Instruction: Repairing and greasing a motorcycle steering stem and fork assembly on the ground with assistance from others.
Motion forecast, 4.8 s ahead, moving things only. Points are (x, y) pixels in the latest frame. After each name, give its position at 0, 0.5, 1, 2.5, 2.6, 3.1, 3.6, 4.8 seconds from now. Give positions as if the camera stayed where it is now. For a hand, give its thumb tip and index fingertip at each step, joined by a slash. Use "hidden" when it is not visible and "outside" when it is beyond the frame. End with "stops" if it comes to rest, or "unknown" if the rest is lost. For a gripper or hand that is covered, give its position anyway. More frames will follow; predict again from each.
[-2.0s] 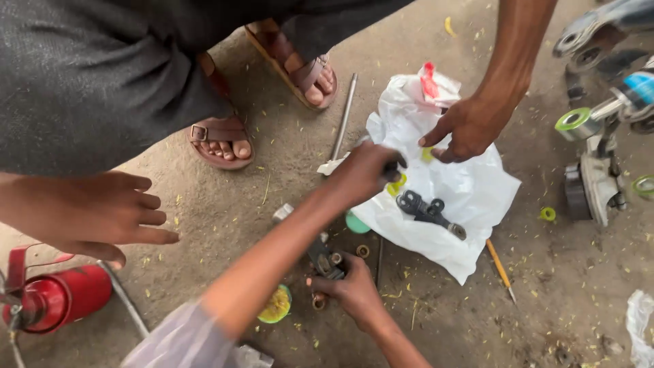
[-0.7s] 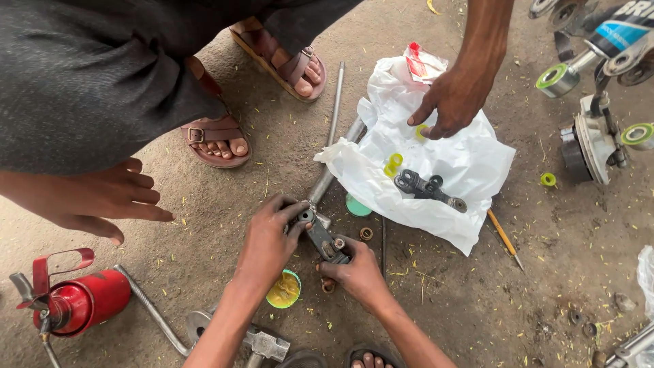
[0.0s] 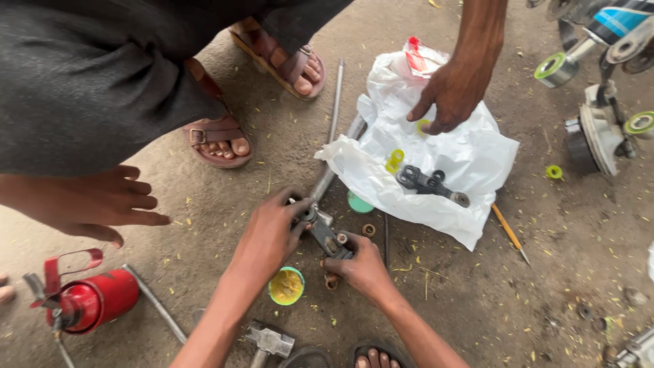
small steel hammer: (269, 341) (269, 341) hidden (353, 244) (363, 237) (348, 233) (330, 241) (326, 237)

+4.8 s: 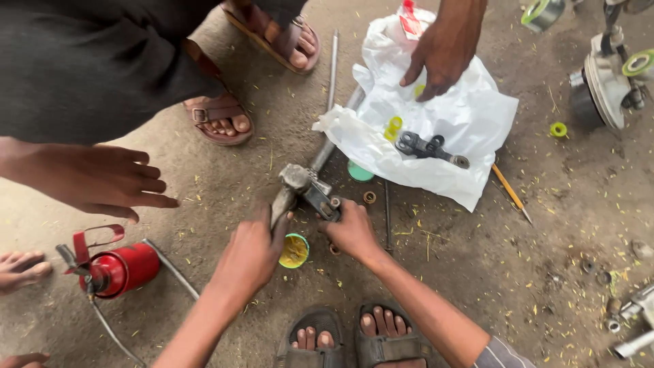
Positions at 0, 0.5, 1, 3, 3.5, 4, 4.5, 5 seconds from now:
black metal fork link arm: (320, 201) (321, 201) (321, 200) (306, 199) (314, 203) stops
small steel hammer: (295, 179) (296, 172) (294, 171) (290, 315) (165, 288) stops
left hand: (284, 215)/(269, 206) (281, 214)/(265, 210) (286, 213)/(269, 203) (284, 345)/(274, 334) (278, 272)/(270, 251) (319, 258)/(314, 258) (286, 228)/(279, 216) (309, 275)/(303, 265)
right hand: (322, 223)/(325, 214) (322, 224)/(324, 216) (323, 224)/(325, 214) (322, 199)/(303, 218) (329, 204)/(314, 223) (331, 210)/(319, 233) (326, 215)/(319, 236) (320, 224)/(322, 238)

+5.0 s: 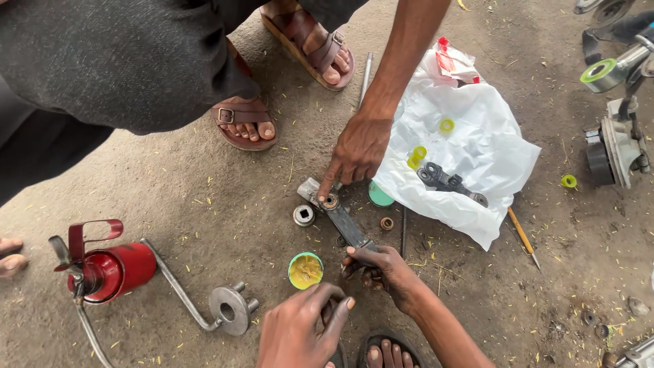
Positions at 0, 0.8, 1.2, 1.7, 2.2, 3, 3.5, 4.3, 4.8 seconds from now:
black metal fork link arm: (347, 227) (349, 226) (348, 222) (351, 222) (352, 224) (358, 237) (366, 228) (352, 221) (349, 220)
small steel hammer: (277, 325) (277, 325) (277, 325) (277, 325) (277, 325) (277, 325) (325, 286) (387, 234) (421, 200)
left hand: (345, 306)/(338, 294) (340, 303)/(334, 292) (329, 258)/(323, 242) (313, 214)/(324, 190) (315, 225)/(320, 201) (321, 269)/(316, 236) unknown
right hand: (350, 251)/(348, 265) (345, 254)/(349, 266) (346, 251)/(351, 261) (348, 251)/(352, 263) (348, 253)/(353, 265) (352, 264)/(359, 274) (361, 260)/(377, 236) (372, 251)/(374, 232) (372, 247)/(374, 235)

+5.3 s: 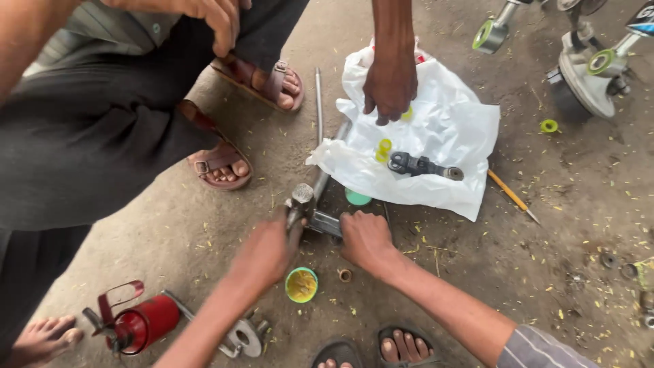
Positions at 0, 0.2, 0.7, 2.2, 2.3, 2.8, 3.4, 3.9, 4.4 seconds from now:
black metal fork link arm: (326, 223) (324, 221) (329, 221) (330, 217) (330, 221) (361, 242) (500, 297) (487, 201) (527, 203)
small steel hammer: (301, 197) (284, 195) (297, 203) (307, 195) (309, 198) (352, 245) (400, 298) (446, 238) (459, 242)
left hand: (298, 222)/(285, 216) (293, 219)/(281, 208) (289, 229)/(274, 218) (293, 228)/(273, 221) (289, 233)/(272, 224) (229, 92)/(249, 91) (359, 312)/(359, 282) (404, 260)/(411, 228) (432, 260)/(445, 233)
right hand: (352, 240)/(352, 229) (352, 237)/(352, 229) (352, 241)/(353, 231) (356, 236)/(356, 227) (355, 238)/(357, 227) (366, 275)/(372, 265) (501, 339)/(502, 325) (476, 243)/(467, 230) (509, 237)/(492, 229)

